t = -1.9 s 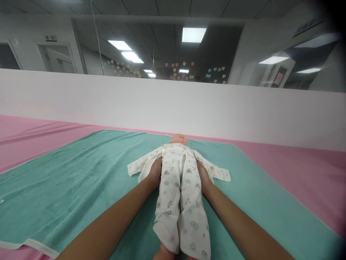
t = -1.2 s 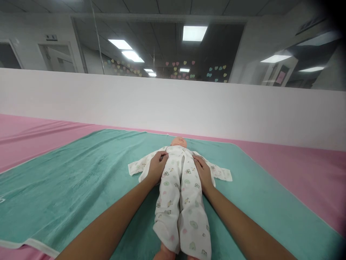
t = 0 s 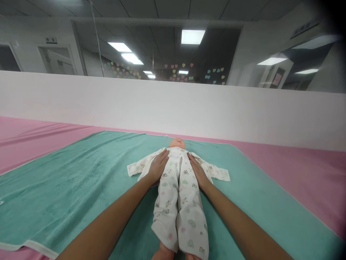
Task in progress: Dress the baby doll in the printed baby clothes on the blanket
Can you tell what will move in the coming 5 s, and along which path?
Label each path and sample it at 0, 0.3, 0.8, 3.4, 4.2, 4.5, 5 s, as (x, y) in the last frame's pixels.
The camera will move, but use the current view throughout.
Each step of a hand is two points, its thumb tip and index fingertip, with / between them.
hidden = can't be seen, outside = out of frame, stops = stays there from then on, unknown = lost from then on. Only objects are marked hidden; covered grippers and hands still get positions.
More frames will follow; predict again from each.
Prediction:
white printed baby pants: (179, 196) (179, 196) (196, 204) stops
left hand: (167, 158)/(170, 152) (168, 157)/(170, 153) (168, 158)/(172, 155) (169, 192)/(167, 196) (164, 198)/(162, 202) (166, 198)/(161, 202) (178, 210)/(168, 213)
right hand: (191, 161)/(188, 154) (191, 161)/(187, 154) (180, 157)/(177, 152) (203, 187)/(202, 185) (227, 191)/(221, 197) (230, 190)/(229, 197) (219, 196)/(213, 202)

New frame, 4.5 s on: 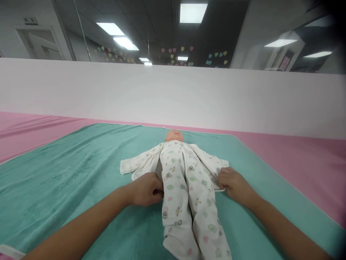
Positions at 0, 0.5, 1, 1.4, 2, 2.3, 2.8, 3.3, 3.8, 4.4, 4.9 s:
white printed baby shirt: (176, 148) (177, 148) (178, 149) (177, 149) (183, 149) (192, 162) (186, 162) (179, 162) (179, 159) (177, 157) (174, 158)
left hand: (159, 194)/(154, 199) (172, 208)/(161, 211) (162, 172)/(156, 182) (151, 160)/(151, 152) (161, 137)/(157, 146) (200, 141)/(199, 144) (180, 170)/(185, 161) (186, 192)/(189, 182) (184, 181)/(186, 186) (184, 181)/(181, 188) (182, 182)/(182, 187)
right hand: (230, 184)/(228, 191) (218, 190)/(211, 197) (212, 194)/(220, 207) (222, 168)/(219, 169) (229, 165)/(219, 160) (238, 164)/(224, 158) (239, 163)/(223, 158) (198, 152)/(197, 135) (210, 148)/(205, 143) (178, 145)/(178, 145) (178, 133)/(178, 139)

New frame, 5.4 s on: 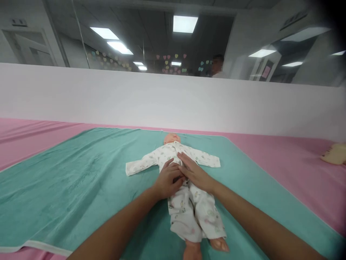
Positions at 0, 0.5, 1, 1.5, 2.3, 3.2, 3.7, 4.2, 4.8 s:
white printed baby shirt: (174, 157) (183, 164) (183, 164) (183, 164) (183, 164) (183, 164) (177, 168) stops
white printed baby pants: (192, 205) (192, 205) (190, 201) (193, 209) (186, 202) (185, 206) stops
left hand: (183, 178)/(183, 182) (173, 213)/(182, 207) (174, 236)/(180, 233) outside (216, 252)/(224, 248) (173, 158)/(174, 159) (175, 144)/(175, 145) (176, 139)/(175, 141) (177, 139)/(175, 142)
right hand: (180, 168)/(177, 154) (231, 251)/(218, 224) (203, 241)/(198, 241) (241, 257)/(236, 258) outside (197, 163)/(197, 168) (177, 144)/(178, 148) (177, 143)/(180, 146) (177, 137)/(178, 141)

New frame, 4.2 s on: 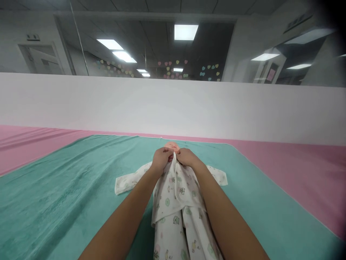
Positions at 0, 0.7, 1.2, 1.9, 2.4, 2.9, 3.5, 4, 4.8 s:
left hand: (174, 152)/(173, 154) (174, 152)/(173, 155) (173, 153)/(172, 154) (173, 154)/(173, 156) (176, 152)/(171, 159) (171, 156)/(170, 158) (170, 156)/(171, 156) stops

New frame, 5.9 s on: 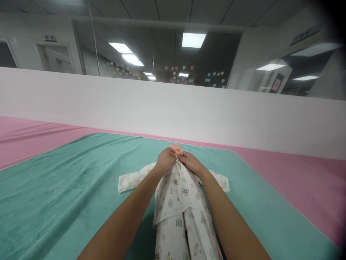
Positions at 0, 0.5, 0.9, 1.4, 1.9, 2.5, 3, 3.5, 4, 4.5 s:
left hand: (174, 159)/(176, 154) (175, 159)/(175, 153) (174, 159)/(175, 153) (175, 159)/(177, 156) (177, 157)/(177, 156) (173, 158)/(176, 156) (170, 163)/(176, 161) (169, 167)/(173, 166) (170, 167)/(178, 160) (170, 167)/(177, 158)
right hand: (179, 158)/(179, 160) (177, 160)/(179, 159) (180, 159)/(179, 159) (180, 159)/(179, 158) (180, 158)/(179, 158) (179, 158)/(181, 159) (178, 168)/(182, 171) (177, 170)/(181, 173) (179, 170)/(181, 172) (180, 168)/(182, 172)

